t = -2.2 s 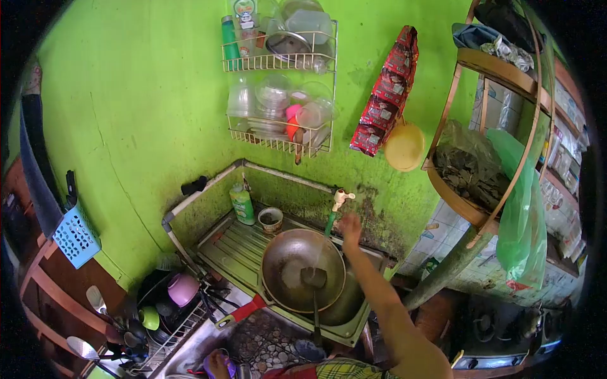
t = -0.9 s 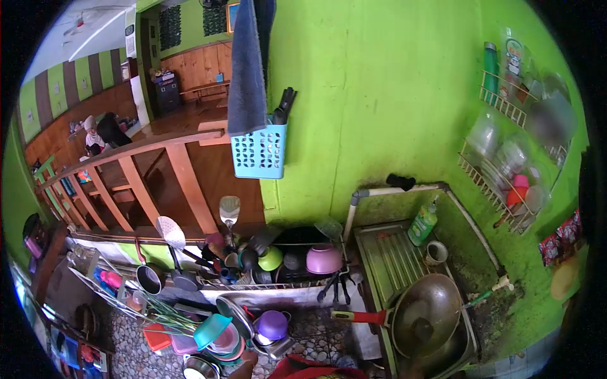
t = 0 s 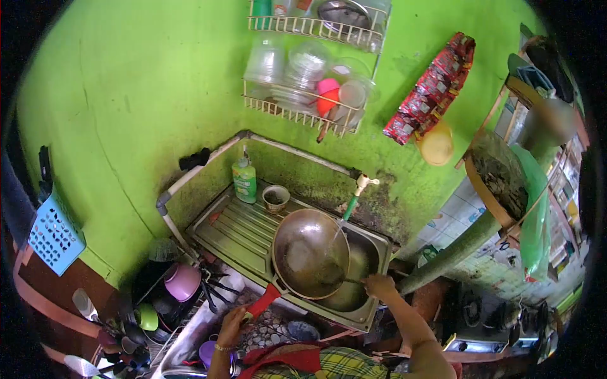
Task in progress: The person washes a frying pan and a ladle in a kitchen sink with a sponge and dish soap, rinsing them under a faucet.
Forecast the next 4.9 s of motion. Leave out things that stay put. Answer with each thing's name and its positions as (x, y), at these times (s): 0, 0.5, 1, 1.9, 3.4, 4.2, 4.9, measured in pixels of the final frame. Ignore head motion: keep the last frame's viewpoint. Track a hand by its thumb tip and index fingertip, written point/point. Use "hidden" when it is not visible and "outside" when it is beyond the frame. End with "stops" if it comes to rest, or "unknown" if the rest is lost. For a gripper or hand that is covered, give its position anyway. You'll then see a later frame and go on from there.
metal spatula ladle with black handle: (351, 280) (320, 268) (352, 260) (355, 293) (356, 291) (325, 277) (336, 298)
left hand: (241, 310)/(247, 310) (265, 316)/(266, 325) (279, 326)/(279, 333) (278, 328)/(276, 330) stops
right hand: (367, 288)/(363, 283) (342, 276)/(337, 271) (367, 268)/(369, 266) (378, 309)/(370, 297) (379, 308)/(374, 296) (347, 299)/(345, 284) (355, 315)/(351, 299)

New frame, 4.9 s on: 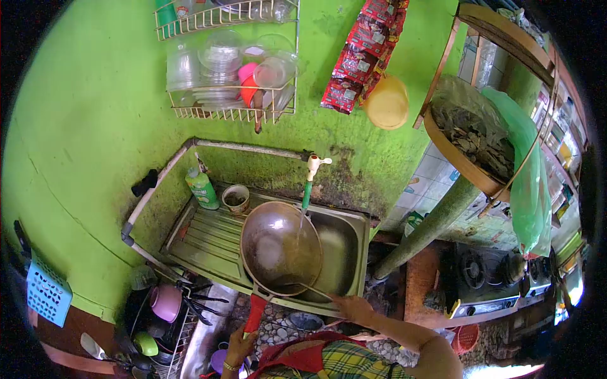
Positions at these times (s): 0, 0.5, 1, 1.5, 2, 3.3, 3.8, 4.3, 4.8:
metal spatula ladle with black handle: (315, 291) (304, 278) (313, 286) (312, 278) (319, 268) (320, 246) (295, 272) (332, 263) (292, 251)
right hand: (337, 307)/(329, 290) (329, 302)/(325, 289) (336, 301)/(328, 287) (336, 302)/(329, 287) (338, 287)/(330, 275) (346, 260)/(334, 249) (316, 281)/(312, 271) (358, 269)/(346, 262) (318, 258)/(310, 247)

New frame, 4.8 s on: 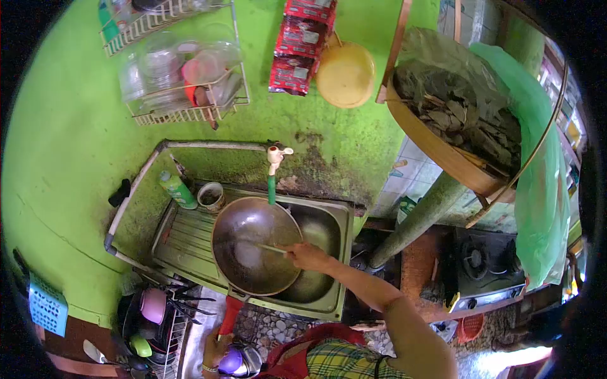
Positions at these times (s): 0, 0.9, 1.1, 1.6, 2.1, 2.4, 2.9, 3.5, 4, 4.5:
metal wok with red handle: (256, 246) (259, 245) (257, 245) (253, 247) (250, 247) (249, 252) (241, 255) (255, 247) stops
metal spatula ladle with black handle: (269, 248) (296, 249) (308, 269) (301, 272) (301, 272) (301, 272) (301, 272) (301, 272) (301, 272) (283, 270)
dark green scrubbing sponge: (210, 197) (210, 197) (210, 197) (210, 197) (210, 197) (210, 197) (215, 199) (217, 214) (293, 269) (275, 265)
left hand: (232, 336)/(231, 331) (234, 336)/(230, 330) (233, 336)/(229, 331) (229, 337)/(228, 332) (229, 338)/(228, 330) (220, 333)/(227, 328) (209, 325)/(221, 321) (215, 325)/(210, 316) (292, 314)/(296, 307) (281, 285)/(293, 293)
right hand: (289, 258)/(280, 246) (316, 260)/(310, 252) (319, 270)/(314, 269) (284, 175)/(288, 158) (265, 171)/(271, 156) (199, 199)/(188, 187) (207, 203)/(211, 199) (218, 205)/(214, 198) (299, 275)/(306, 267) (271, 259)/(279, 267)

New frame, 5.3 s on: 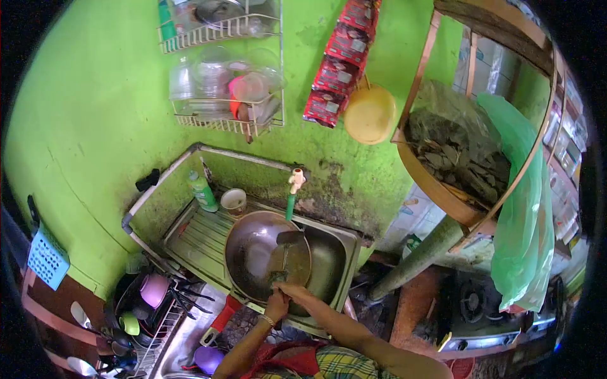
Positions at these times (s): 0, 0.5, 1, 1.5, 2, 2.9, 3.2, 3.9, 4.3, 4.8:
metal spatula ladle with black handle: (285, 263) (286, 279) (272, 273) (279, 284) (277, 286) (273, 285) (271, 281) (280, 272) (278, 270) (284, 270)
dark green scrubbing sponge: (278, 279) (294, 254) (296, 248) (290, 250) (291, 249) (301, 260) (304, 256) (312, 245) (312, 245) (315, 248)
left hand: (287, 296)/(282, 295) (283, 304)/(275, 302) (258, 303)/(252, 301) (262, 311)/(258, 307) (256, 313)/(252, 307) (251, 311)/(246, 308) (242, 307)/(239, 302) (257, 302)/(251, 298) (259, 299)/(251, 299) (265, 300)/(257, 299)
right hand: (275, 278)/(277, 286) (294, 250)/(291, 255) (288, 259)/(300, 249) (279, 256)/(289, 250) (286, 252)/(296, 248) (293, 254)/(293, 255) (298, 253)/(293, 253) (315, 236)/(313, 238) stops

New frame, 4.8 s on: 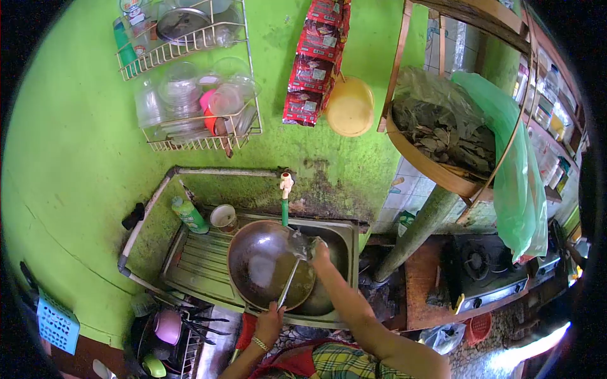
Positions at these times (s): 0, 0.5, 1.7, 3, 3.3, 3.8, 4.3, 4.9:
metal spatula ladle with black handle: (291, 275) (287, 277) (285, 279) (272, 266) (290, 258) (292, 255) (271, 246) (216, 248)
dark green scrubbing sponge: (315, 246) (306, 250) (305, 252) (266, 276) (283, 268) (294, 291) (305, 286) (307, 283)
left hand: (284, 309)/(275, 310) (284, 308)/(276, 308) (284, 311)/(276, 313) (270, 286)/(277, 300) (281, 297)/(290, 309) (282, 297)/(279, 298) (282, 256)/(289, 262) (214, 268)/(214, 273)
right hand: (313, 238)/(309, 238) (308, 245)/(301, 245) (309, 239)/(295, 236) (275, 268)/(273, 275) (285, 264)/(288, 268) (293, 287)/(302, 289) (298, 293)/(305, 285) (307, 284)/(310, 276)

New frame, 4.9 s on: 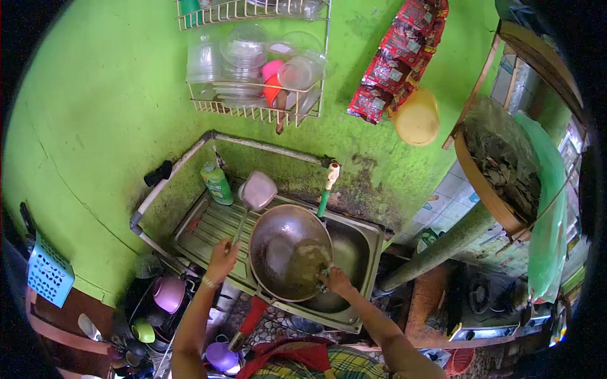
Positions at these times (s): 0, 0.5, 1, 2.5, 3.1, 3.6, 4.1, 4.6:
metal spatula ladle with black handle: (242, 225) (231, 248) (228, 253) stops
dark green scrubbing sponge: (322, 278) (310, 280) (301, 289) (308, 262) (317, 267) (317, 278) (311, 287) (316, 298)
left hand: (237, 245)/(236, 251) (222, 266)/(219, 257) (250, 317)/(253, 319) (296, 338)/(291, 330) (286, 326)/(287, 325) (280, 323)/(282, 323) (279, 331)/(281, 331) (282, 331)/(279, 332)
right hand: (322, 279)/(327, 271) (305, 278)/(315, 276) (293, 297)/(297, 288) (310, 276)/(308, 266) (318, 269)/(319, 268) (316, 280)/(316, 278) (316, 292)/(316, 289) (323, 304)/(324, 301)

